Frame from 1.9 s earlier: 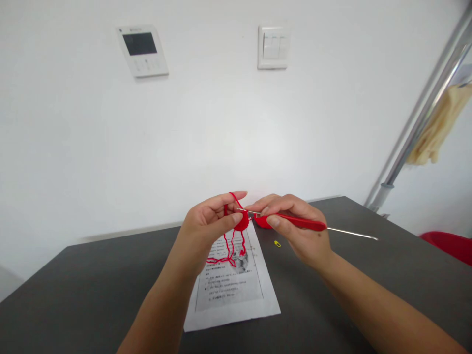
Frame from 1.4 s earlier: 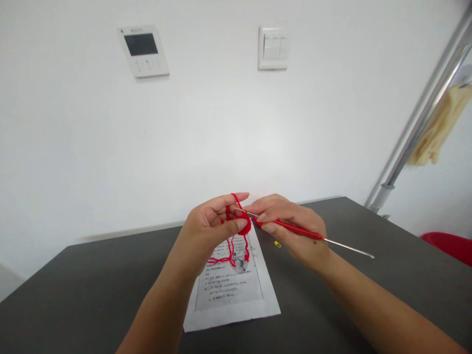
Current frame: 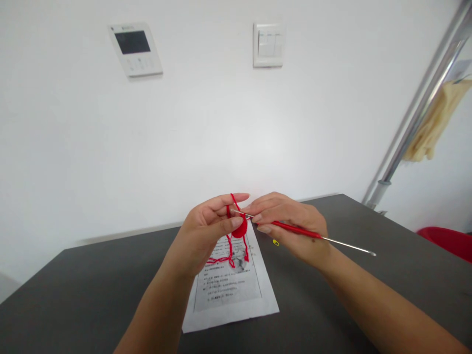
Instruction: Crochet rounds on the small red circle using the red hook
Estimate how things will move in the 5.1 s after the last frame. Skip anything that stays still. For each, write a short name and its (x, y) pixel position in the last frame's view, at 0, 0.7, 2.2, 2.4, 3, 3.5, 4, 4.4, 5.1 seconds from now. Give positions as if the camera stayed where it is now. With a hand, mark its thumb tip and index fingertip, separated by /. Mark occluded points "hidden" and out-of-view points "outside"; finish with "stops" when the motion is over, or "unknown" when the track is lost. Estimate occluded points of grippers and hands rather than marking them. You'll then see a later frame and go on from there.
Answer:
red-handled crochet hook: (296, 230) (290, 230) (278, 220) (252, 237) (249, 264) stops
small red crocheted circle: (239, 226) (232, 217) (219, 208) (218, 207) (225, 209) (228, 209) (241, 215) (247, 219) (250, 218)
yellow stitch marker: (276, 242) (276, 242) (276, 242) (276, 242) (276, 242) (271, 232) (266, 223) (263, 216) (268, 216)
left hand: (247, 218)/(248, 198) (236, 210)/(235, 198) (224, 203)/(219, 191) (221, 202)/(216, 190) (227, 203)/(224, 193) (231, 202)/(227, 193) (242, 209)/(238, 202) (250, 214)/(249, 207) (252, 207)/(250, 212)
right hand: (256, 227)/(250, 229) (253, 222)/(244, 222) (250, 212)/(247, 214) (245, 235)/(245, 237) (269, 240)/(267, 233) (249, 234)/(246, 225) (256, 212)/(252, 218) (249, 218)/(255, 230) (256, 217)/(260, 229)

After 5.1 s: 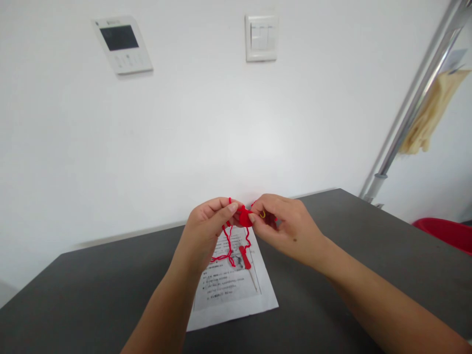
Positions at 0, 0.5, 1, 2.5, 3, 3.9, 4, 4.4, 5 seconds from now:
yellow stitch marker: (263, 213) (256, 202) (255, 203) (255, 209) (257, 211) (257, 210) (257, 209) (258, 206) (260, 214)
left hand: (247, 205)/(245, 210) (240, 206)/(236, 208) (241, 208)/(239, 209) (246, 210)/(246, 212) (250, 213)/(250, 216) (252, 214)/(252, 218) (251, 213)/(251, 217) (245, 211)/(250, 216) (239, 220)/(249, 224)
right hand: (252, 215)/(256, 227) (254, 207)/(241, 190) (249, 208)/(253, 207) (248, 217)/(256, 212) (251, 219)/(258, 214) (251, 219)/(256, 213) (251, 219)/(257, 212) (247, 215)/(258, 209) (252, 223)/(261, 217)

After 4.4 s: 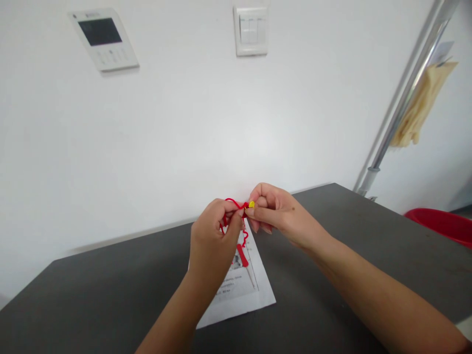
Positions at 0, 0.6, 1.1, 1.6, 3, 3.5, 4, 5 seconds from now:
small red crocheted circle: (243, 210) (245, 211) (249, 219) (251, 225) (246, 213) (245, 217) (246, 210) (242, 211)
yellow stitch marker: (251, 205) (253, 213) (258, 226) (260, 236) (260, 200) (258, 212) (261, 204) (252, 204)
left hand: (239, 210)/(244, 215) (233, 219)/(243, 224) (236, 231)/(248, 229) (237, 243)/(247, 238) (241, 210)/(241, 207) (242, 209)/(240, 216) (242, 206)/(240, 210) (235, 209)/(235, 211)
right hand: (240, 215)/(252, 207) (245, 222)/(255, 216) (258, 224)/(262, 231) (265, 228)/(263, 240) (259, 205)/(251, 213) (249, 216)/(254, 226) (253, 208)/(255, 218) (250, 207)/(247, 214)

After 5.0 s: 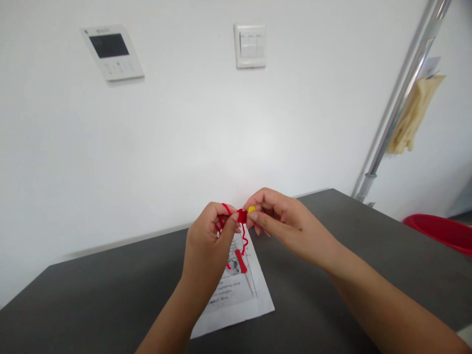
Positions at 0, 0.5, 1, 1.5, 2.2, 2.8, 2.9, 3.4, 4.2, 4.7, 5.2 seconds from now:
red-handled crochet hook: (243, 265) (243, 265) (243, 265) (243, 265) (243, 265) (243, 265) (243, 265) (243, 265) (243, 265) (243, 265) (244, 239)
small red crocheted circle: (241, 216) (246, 219) (246, 219) (246, 219) (246, 222) (244, 218) (245, 217) (241, 213) (240, 213) (230, 212) (214, 205)
yellow stitch marker: (251, 209) (253, 214) (253, 214) (253, 214) (254, 222) (248, 211) (248, 210) (245, 206) (243, 208) (228, 202) (212, 197)
left hand: (234, 214)/(234, 216) (238, 216)/(238, 220) (238, 218)/(241, 222) (234, 222)/(245, 226) (238, 234)/(250, 235) (237, 227)/(249, 235) (239, 227)/(251, 236) (236, 216)/(238, 218) (234, 217)/(240, 224) (228, 209)/(225, 207) (214, 202)/(209, 201)
right hand: (248, 212)/(245, 219) (252, 219)/(254, 220) (252, 218)/(256, 220) (249, 217)/(255, 219) (245, 226)/(255, 228) (243, 212)/(250, 216) (242, 210)/(250, 214) (240, 202)/(248, 210) (242, 207)/(247, 212) (239, 213)/(244, 223) (225, 256)/(224, 250)

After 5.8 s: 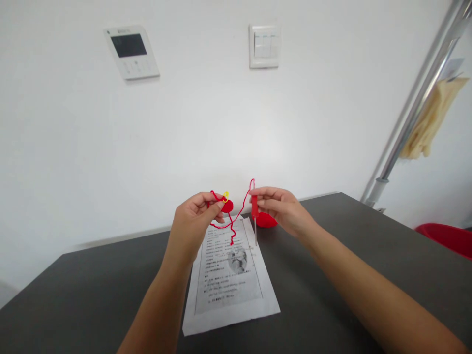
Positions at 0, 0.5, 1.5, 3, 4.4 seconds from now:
red-handled crochet hook: (254, 209) (289, 179) (302, 199) (303, 200) (307, 204)
small red crocheted circle: (227, 206) (223, 204) (241, 218) stops
yellow stitch marker: (226, 196) (222, 194) (243, 206) (239, 204) (245, 206)
left hand: (226, 202)/(222, 201) (224, 200)/(218, 197) (245, 213)/(238, 212) (240, 209)/(233, 207) (246, 209)/(238, 207)
right hand: (255, 203)/(246, 196) (273, 176)/(276, 188) (276, 197)/(272, 200) (274, 196)/(271, 202) (273, 200)/(270, 205)

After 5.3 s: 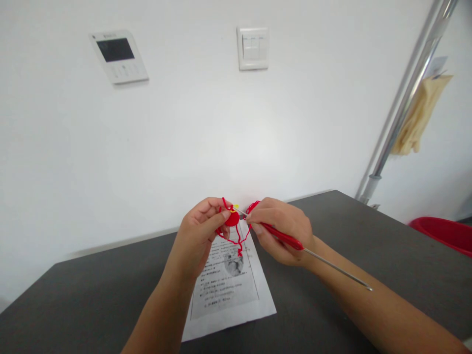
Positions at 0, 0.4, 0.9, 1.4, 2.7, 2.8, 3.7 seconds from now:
red-handled crochet hook: (285, 238) (283, 232) (284, 245) (277, 219) (276, 233) stops
left hand: (235, 212)/(230, 210) (239, 212)/(236, 198) (239, 213)/(234, 191) (240, 218)/(233, 188) (234, 213)/(226, 183) (235, 213)/(228, 184) (235, 215)/(231, 185)
right hand: (255, 224)/(244, 229) (250, 221)/(249, 224) (255, 224)/(249, 233) (245, 215)/(244, 218) (245, 225)/(232, 223) stops

